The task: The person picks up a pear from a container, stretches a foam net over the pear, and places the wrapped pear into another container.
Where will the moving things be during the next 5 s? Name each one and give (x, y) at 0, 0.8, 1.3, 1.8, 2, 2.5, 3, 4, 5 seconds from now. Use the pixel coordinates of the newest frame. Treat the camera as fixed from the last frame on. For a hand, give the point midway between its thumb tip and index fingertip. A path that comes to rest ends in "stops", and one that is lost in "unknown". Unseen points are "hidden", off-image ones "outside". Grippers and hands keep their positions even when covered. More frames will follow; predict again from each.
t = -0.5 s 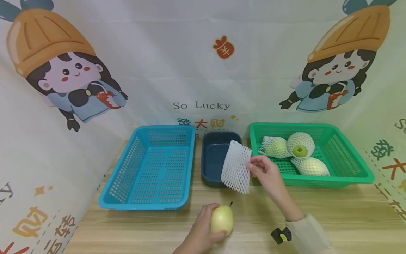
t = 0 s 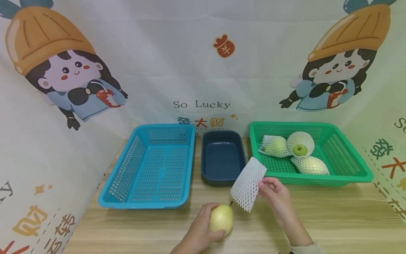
white foam net sleeve: (248, 184) (245, 193) (244, 199) (237, 204) (235, 205) (233, 204) (239, 200) (231, 203) (231, 198)
right hand: (250, 178) (248, 187) (248, 191) (239, 194) (236, 195) (233, 193) (241, 190) (235, 198) (223, 213)

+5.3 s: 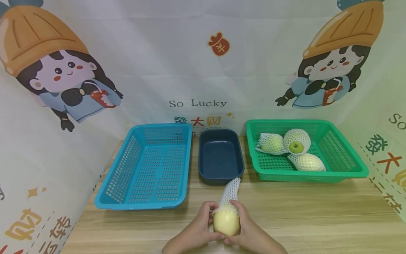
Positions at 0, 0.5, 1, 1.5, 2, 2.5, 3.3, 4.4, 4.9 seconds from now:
yellow-green pear: (226, 220) (226, 220) (225, 217) (224, 215) (224, 213) (225, 212) (224, 212) (224, 213) (222, 218)
white foam net sleeve: (229, 197) (228, 197) (226, 198) (226, 198) (226, 200) (226, 202) (225, 205) (224, 209) (222, 214)

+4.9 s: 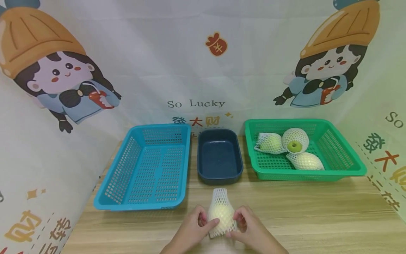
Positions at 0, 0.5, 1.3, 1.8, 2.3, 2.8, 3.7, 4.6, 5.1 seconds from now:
yellow-green pear: (221, 217) (222, 223) (222, 224) (221, 220) (221, 220) (225, 219) (232, 207) (269, 150) (274, 151)
white foam net sleeve: (221, 214) (222, 221) (222, 221) (221, 218) (221, 219) (224, 217) (231, 207) (267, 151) (272, 151)
left hand: (208, 214) (211, 209) (212, 212) (211, 211) (212, 209) (215, 208) (213, 202) (206, 196) (206, 197)
right hand: (224, 218) (223, 208) (221, 212) (221, 211) (220, 212) (219, 209) (225, 198) (260, 146) (263, 148)

